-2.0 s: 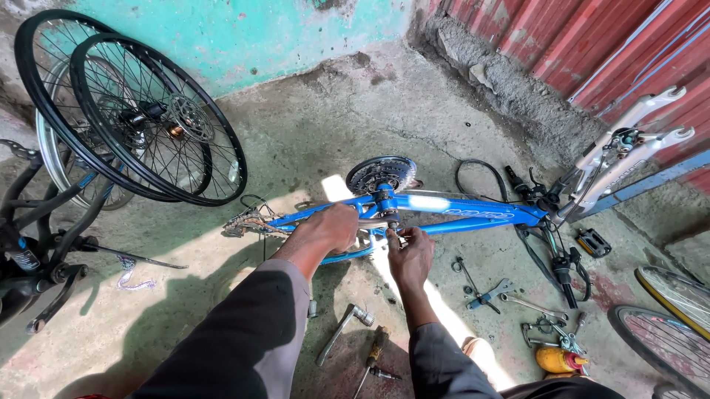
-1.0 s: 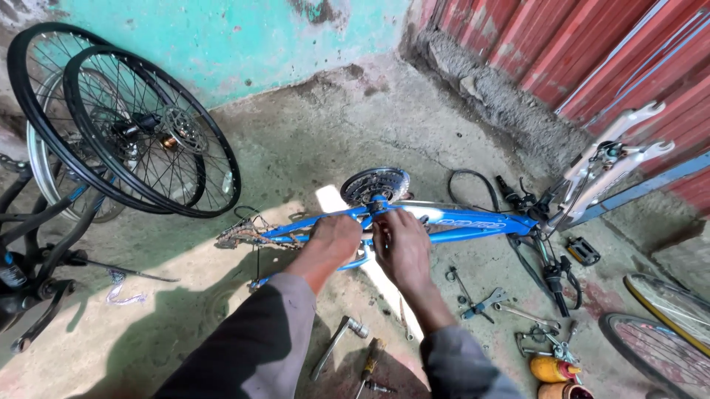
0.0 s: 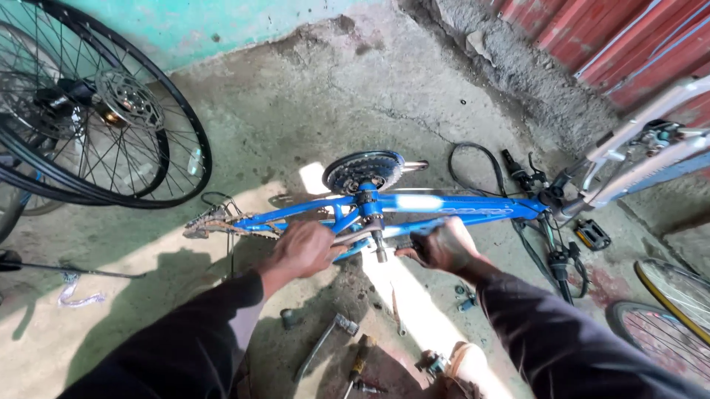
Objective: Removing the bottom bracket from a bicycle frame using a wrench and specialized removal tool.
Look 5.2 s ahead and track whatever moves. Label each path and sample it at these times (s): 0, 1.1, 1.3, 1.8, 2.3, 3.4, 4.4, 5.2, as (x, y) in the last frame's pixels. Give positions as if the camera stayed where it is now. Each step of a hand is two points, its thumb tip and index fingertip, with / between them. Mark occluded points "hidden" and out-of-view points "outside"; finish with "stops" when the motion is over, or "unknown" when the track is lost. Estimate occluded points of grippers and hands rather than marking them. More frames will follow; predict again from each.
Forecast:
dark crank arm: (349, 237) (349, 236) (351, 240) (354, 239) (355, 240) (349, 238) (371, 283) (454, 251)
crank puller tool with flat handle: (394, 250) (372, 249) (374, 252) (376, 253) (385, 256) (396, 237) (389, 298) (508, 267)
left hand: (340, 247)/(319, 249) (339, 256)/(327, 222) (336, 259)/(329, 222) (334, 257)/(335, 228) (337, 253)/(337, 229) (334, 228)/(332, 220) (340, 247)/(334, 213) (457, 309)/(434, 315)
right hand: (397, 250)/(422, 242) (374, 256)/(346, 260) (373, 260)/(335, 264) (365, 259)/(350, 262) (362, 263)/(351, 262) (418, 208)/(413, 210) (365, 276)/(363, 276) (501, 263)/(462, 263)

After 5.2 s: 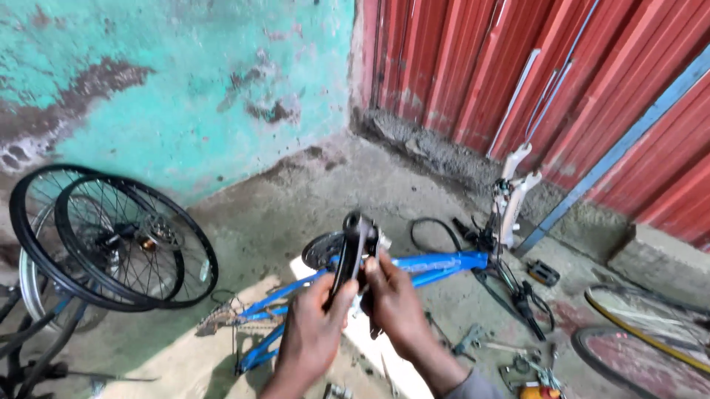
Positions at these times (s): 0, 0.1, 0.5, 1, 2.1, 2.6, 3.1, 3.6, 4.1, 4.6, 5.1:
dark crank arm: (347, 260) (351, 268) (351, 271) (337, 271) (330, 274) (340, 277) (315, 341) (327, 320) (313, 283) (304, 273) (306, 273)
crank puller tool with flat handle: (374, 264) (369, 279) (367, 278) (360, 277) (355, 279) (368, 282) (352, 328) (357, 315) (341, 283) (331, 278) (332, 278)
left hand: (350, 287)/(346, 298) (356, 296)/(348, 284) (353, 284)/(354, 291) (331, 276)/(336, 292) (321, 272)/(326, 285) (340, 289)/(335, 307) (321, 349)/(323, 377) (344, 334)/(316, 351) (334, 299)/(318, 305) (316, 278)/(311, 264) (322, 278)/(316, 260)
right hand: (368, 261)/(354, 267) (368, 266)/(351, 260) (367, 266)/(347, 260) (361, 267)/(352, 289) (355, 273)/(351, 300) (368, 275)/(368, 299) (362, 330)/(371, 361) (363, 313)/(367, 346) (347, 282)/(348, 316) (351, 274)/(333, 310) (350, 276)/(335, 313)

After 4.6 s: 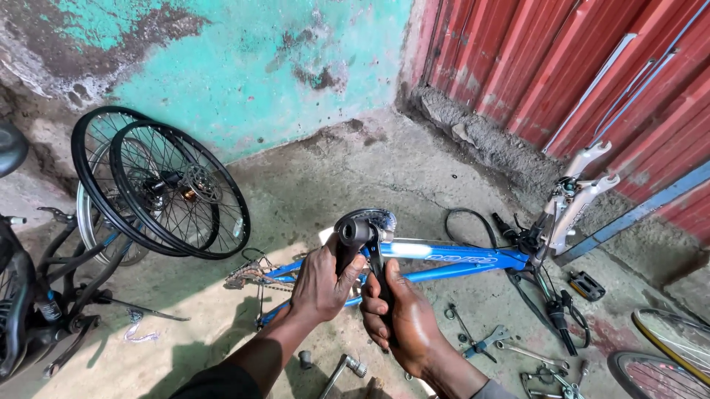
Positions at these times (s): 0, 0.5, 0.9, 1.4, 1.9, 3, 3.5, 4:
dark crank arm: (347, 248) (350, 248) (334, 250) (369, 253) (380, 257) (368, 343) (360, 342) (362, 348)
crank puller tool with flat handle: (376, 257) (377, 257) (361, 236) (329, 270) (345, 247) (358, 341) (346, 326) (352, 333)
L-shaped socket wrench: (338, 372) (338, 372) (338, 372) (338, 372) (338, 372) hidden (309, 339) (317, 365)
left hand: (360, 255)/(354, 240) (368, 256)/(361, 237) (365, 242)/(376, 245) (347, 228)/(380, 232) (359, 253)/(338, 260) (354, 349)/(360, 352) (350, 344)/(342, 347) (352, 328)/(351, 359)
right hand: (398, 256)/(375, 290) (397, 258)/(376, 293) (365, 269)/(356, 292) (367, 274)/(372, 280) (384, 275)/(375, 283) (359, 358)/(353, 366) (353, 360)/(350, 365) (352, 372)/(352, 376)

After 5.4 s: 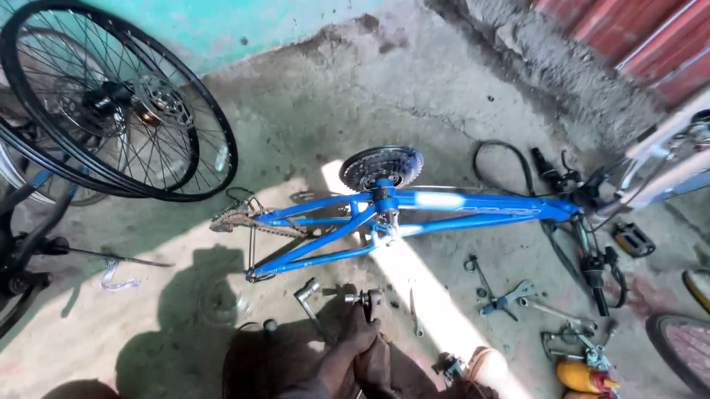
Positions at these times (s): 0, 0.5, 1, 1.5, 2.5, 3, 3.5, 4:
dark crank arm: (372, 310) (409, 217) (384, 221) (410, 270) (335, 215) (325, 224) (359, 335) (376, 284)
crank puller tool with flat handle: (359, 301) (375, 206) (341, 213) (388, 225) (387, 224) (382, 251) (466, 230) (473, 244)
left hand: (374, 324)/(365, 316) (418, 238)/(409, 255) (423, 245)/(385, 269) (349, 214)/(403, 245) (360, 224)/(394, 227) (354, 234)/(405, 253) (379, 271)/(414, 296) (412, 285)/(387, 312)
right hand: (354, 377)/(364, 366) (375, 299)/(395, 248) (363, 308)/(384, 262) (445, 226)/(376, 263) (375, 288)/(398, 276) (370, 304)/(396, 242) (461, 244)/(491, 223) (584, 196)/(517, 168)

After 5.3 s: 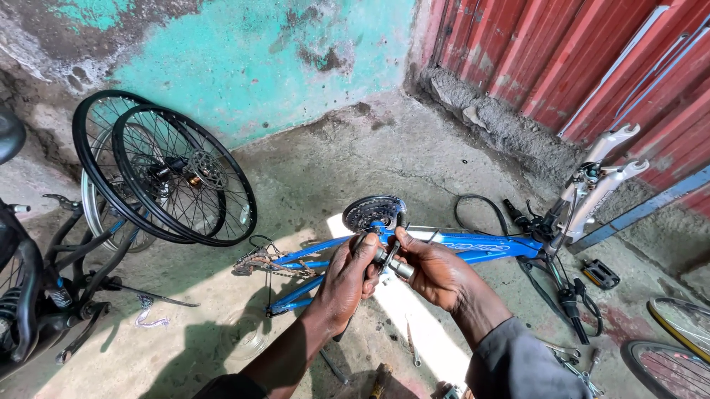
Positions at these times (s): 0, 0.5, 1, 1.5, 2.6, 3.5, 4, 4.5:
dark crank arm: (357, 266) (350, 297) (343, 315) (348, 318) (349, 292) (360, 317) (368, 316) (369, 322)
crank puller tool with flat handle: (392, 257) (382, 260) (405, 236) (410, 240) (428, 225) (421, 230) (414, 234) (424, 227)
left hand: (370, 237)/(376, 255) (361, 235)/(370, 253) (369, 240)/(376, 257) (375, 237)/(387, 259) (407, 291)/(404, 251) (366, 234)/(387, 266) (382, 250)/(417, 282) (377, 255)/(414, 282)
right hand: (403, 232)/(393, 239) (401, 234)/(386, 246) (399, 229)/(397, 240) (420, 214)/(410, 224) (448, 205)/(425, 205) (441, 205)/(440, 202) (424, 209)/(415, 222) (431, 203)/(424, 203)

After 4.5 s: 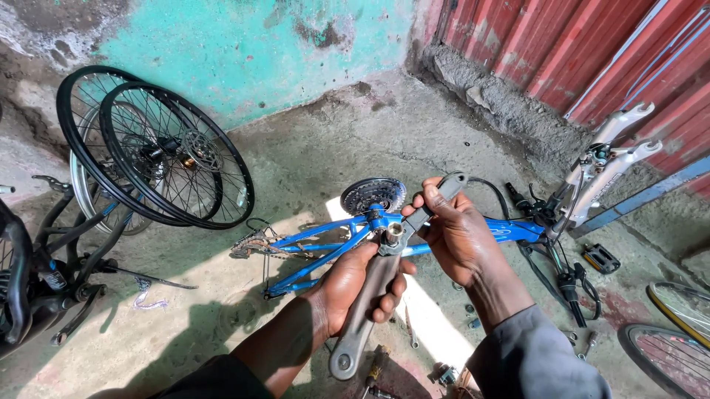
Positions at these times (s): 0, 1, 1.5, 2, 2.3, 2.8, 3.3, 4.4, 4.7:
dark crank arm: (365, 308) (368, 269) (347, 296) (346, 292) (355, 310) (358, 297) (351, 300) (364, 306) (364, 258)
crank puller tool with flat handle: (423, 212) (424, 244) (410, 250) (416, 248) (409, 256) (395, 207) (400, 212) (381, 249) (366, 285)
left hand: (374, 241)/(411, 268) (391, 241)/(379, 235) (385, 229)/(380, 265) (385, 228)/(385, 251) (390, 242)/(393, 259) (394, 247)/(387, 252) (366, 224)/(370, 232) (365, 225)/(359, 240) (351, 235)/(367, 261)
right hand: (430, 188)/(423, 187) (442, 184)/(436, 209) (389, 236)/(394, 262) (455, 195)/(444, 204) (447, 200)/(435, 208) (395, 224)/(389, 242) (378, 240)/(375, 241) (375, 256)/(374, 241) (377, 271)/(368, 261)

